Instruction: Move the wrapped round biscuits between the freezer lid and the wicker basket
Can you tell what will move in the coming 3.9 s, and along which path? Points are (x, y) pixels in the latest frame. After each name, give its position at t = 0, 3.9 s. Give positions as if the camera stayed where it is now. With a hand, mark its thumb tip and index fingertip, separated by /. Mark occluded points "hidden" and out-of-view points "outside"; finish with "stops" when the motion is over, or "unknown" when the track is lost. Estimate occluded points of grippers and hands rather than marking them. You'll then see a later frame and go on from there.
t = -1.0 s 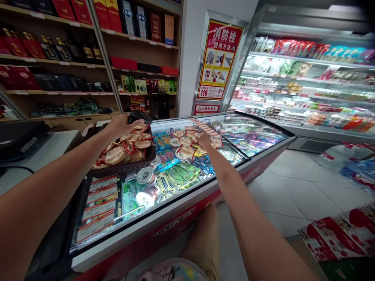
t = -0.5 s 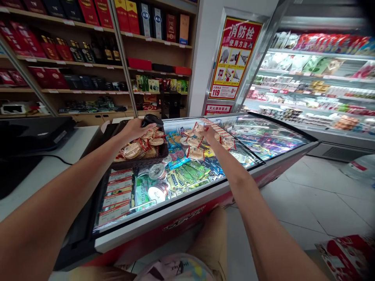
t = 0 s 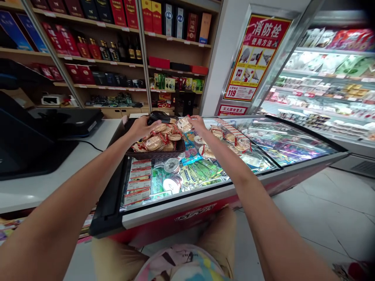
black handheld barcode scanner: (158, 117) (181, 118)
left hand: (161, 122)/(152, 129) (185, 123)/(174, 129)

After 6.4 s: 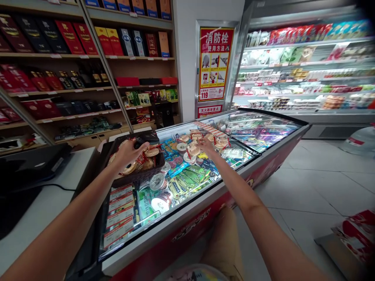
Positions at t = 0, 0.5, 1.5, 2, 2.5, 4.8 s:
black handheld barcode scanner: (144, 140) (141, 145) (103, 151) (136, 138) (158, 137) (119, 146)
wrapped round biscuit: (194, 148) (169, 146) hidden hidden hidden hidden
left hand: (148, 144)/(139, 152) (143, 150)/(136, 159) (106, 156)/(101, 169) (138, 142)/(132, 152) (161, 141)/(155, 149) (121, 153)/(118, 163)
right hand: (195, 144)/(199, 141) (171, 138)/(173, 139) unknown

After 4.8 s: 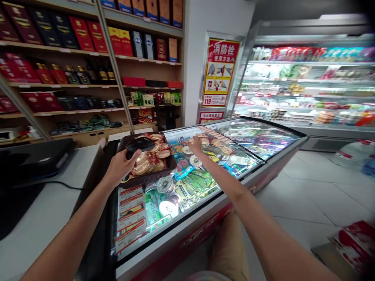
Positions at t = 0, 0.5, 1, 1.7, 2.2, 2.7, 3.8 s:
black handheld barcode scanner: (138, 144) (178, 140) (173, 143) (150, 150) (131, 155) (168, 140) (184, 127)
wrapped round biscuit: (226, 149) (227, 146) (199, 146) (173, 154) (162, 157) hidden hidden
left hand: (141, 152)/(136, 162) (180, 145)/(172, 152) (176, 147)/(168, 154) (154, 155)/(145, 165) (134, 159)/(129, 169) (171, 144)/(164, 152) (190, 130)/(180, 138)
right hand: (188, 142)/(192, 137) (222, 147)/(230, 142) (199, 140)/(203, 134) (174, 145)/(178, 139) (162, 150)/(164, 143) (194, 143)/(196, 139) (195, 130)/(193, 131)

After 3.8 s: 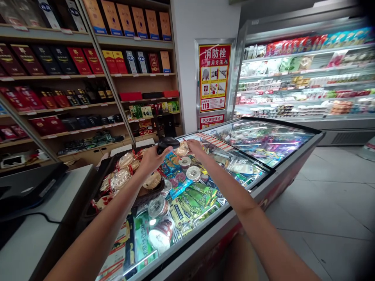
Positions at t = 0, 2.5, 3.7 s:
black handheld barcode scanner: (167, 144) (147, 158) (108, 172)
wrapped round biscuit: hidden (193, 154) (153, 171)
left hand: (173, 147)/(165, 156) (148, 160)/(145, 169) (105, 173)/(100, 191)
right hand: (186, 142)/(184, 143) (189, 162)/(192, 150) (160, 182)/(150, 154)

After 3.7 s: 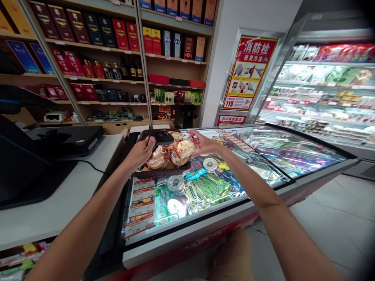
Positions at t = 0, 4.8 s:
black handheld barcode scanner: (157, 137) (195, 133)
left hand: (156, 137)/(149, 151) (185, 131)/(181, 145)
right hand: (191, 158)/(185, 133) (215, 138)/(215, 137)

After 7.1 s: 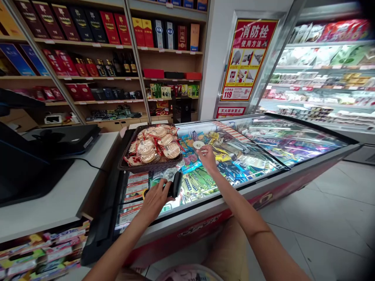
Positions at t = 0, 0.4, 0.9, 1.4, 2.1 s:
left hand: (172, 195)/(172, 184) (177, 197)/(172, 184) (166, 172)/(156, 154) (167, 148)/(152, 119) (154, 175)/(143, 191)
right hand: (197, 150)/(201, 148) (196, 160)/(200, 156) (186, 159)/(191, 145) (172, 142)/(174, 119) (182, 153)/(189, 162)

